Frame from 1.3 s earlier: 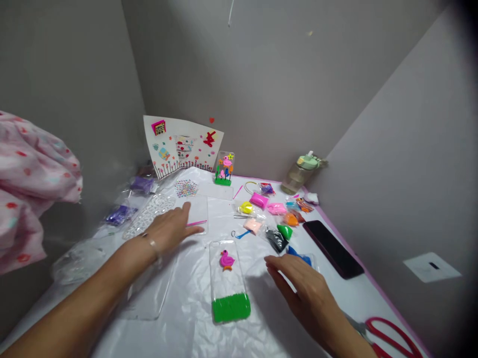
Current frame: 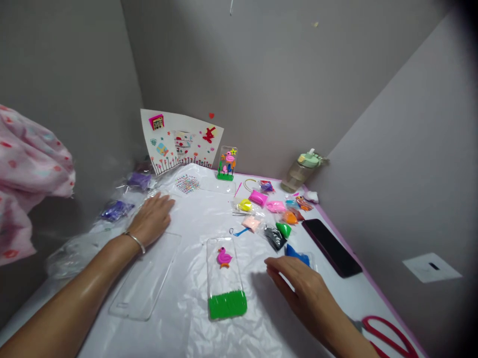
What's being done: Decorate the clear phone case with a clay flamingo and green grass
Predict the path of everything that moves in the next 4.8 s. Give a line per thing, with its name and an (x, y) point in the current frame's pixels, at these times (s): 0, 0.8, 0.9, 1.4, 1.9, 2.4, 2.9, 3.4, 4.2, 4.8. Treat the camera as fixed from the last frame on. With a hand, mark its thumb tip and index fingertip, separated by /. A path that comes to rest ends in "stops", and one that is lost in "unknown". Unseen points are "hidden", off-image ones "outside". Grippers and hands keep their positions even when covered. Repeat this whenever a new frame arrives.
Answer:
small clear phone case: (163, 221) (146, 221) stops
large clear phone case: (146, 275) (161, 255) (161, 255) (159, 258) (144, 231) stops
phone case with clay flamingo and grass: (225, 276) (219, 256) stops
bag of black clay: (274, 238) (274, 238) (274, 238) (272, 245) (263, 253) (252, 292) (253, 292) (246, 294) (249, 300) (249, 306)
left hand: (177, 216)/(179, 203) (162, 282)/(171, 249) (165, 285)/(173, 248) (158, 280)/(171, 250) (143, 283)/(151, 259) (224, 268)/(222, 259) (236, 306)/(224, 318) (245, 332)/(235, 340) (224, 292)/(211, 305) (231, 305)/(241, 291)
right hand: (274, 272)/(266, 268) (238, 297)/(247, 283) (248, 278)/(256, 272) (273, 250)/(271, 249) (263, 263)/(265, 240) (263, 304)/(252, 269) (262, 329)/(265, 298) (245, 332)/(260, 349) (250, 338)/(259, 305) (241, 315)/(240, 294)

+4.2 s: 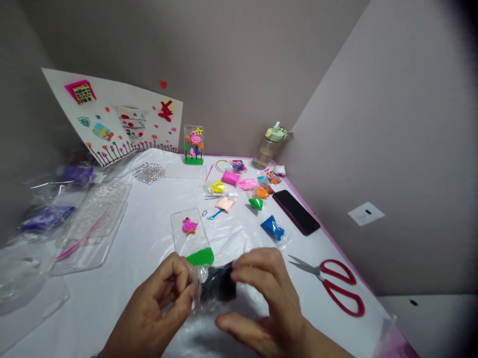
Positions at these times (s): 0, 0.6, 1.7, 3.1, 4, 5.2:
bag of black clay: (217, 283) (220, 287) (224, 280) (249, 230) (252, 233) (252, 233)
left hand: (194, 280)/(179, 298) (203, 291)/(212, 275) (172, 289)/(165, 306) (126, 327)/(136, 312) unknown
right hand: (218, 322)/(226, 286) (214, 298)/(211, 277) (218, 291)/(212, 257) (250, 235)/(242, 218) (229, 249)/(225, 240) (205, 267)/(210, 275)

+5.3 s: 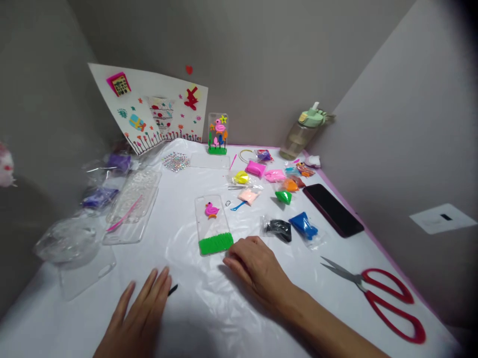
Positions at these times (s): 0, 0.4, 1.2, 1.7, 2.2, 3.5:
thin strip of black clay: hidden (168, 285) (165, 290) (139, 290) (137, 293) (159, 298)
right hand: (228, 257)/(231, 267) (231, 256)/(232, 266) (235, 256)/(234, 267) (203, 275)/(208, 287) (145, 291)/(143, 287) (171, 301)/(170, 281)

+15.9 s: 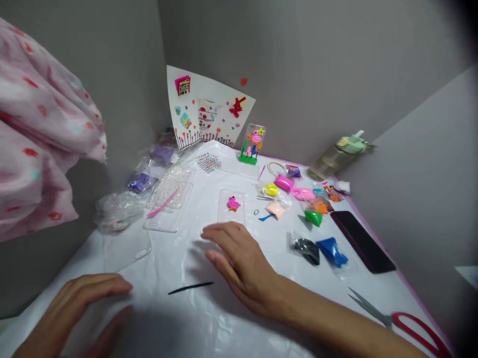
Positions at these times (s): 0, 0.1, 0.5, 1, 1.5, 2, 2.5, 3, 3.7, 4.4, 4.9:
thin strip of black clay: (190, 287) (190, 287) (199, 286) (200, 286) (219, 279) (219, 263) (216, 260) (221, 255) (231, 249) (223, 242) (226, 223)
right hand: (206, 252)/(197, 238) (215, 263)/(206, 259) (231, 266)/(223, 268) (230, 267)/(221, 268) (212, 300)/(211, 267) (215, 268)/(212, 262) (216, 265)/(209, 263) (219, 261)/(220, 256) (217, 257)/(213, 255) (221, 241)/(223, 240) (228, 220)/(225, 224)

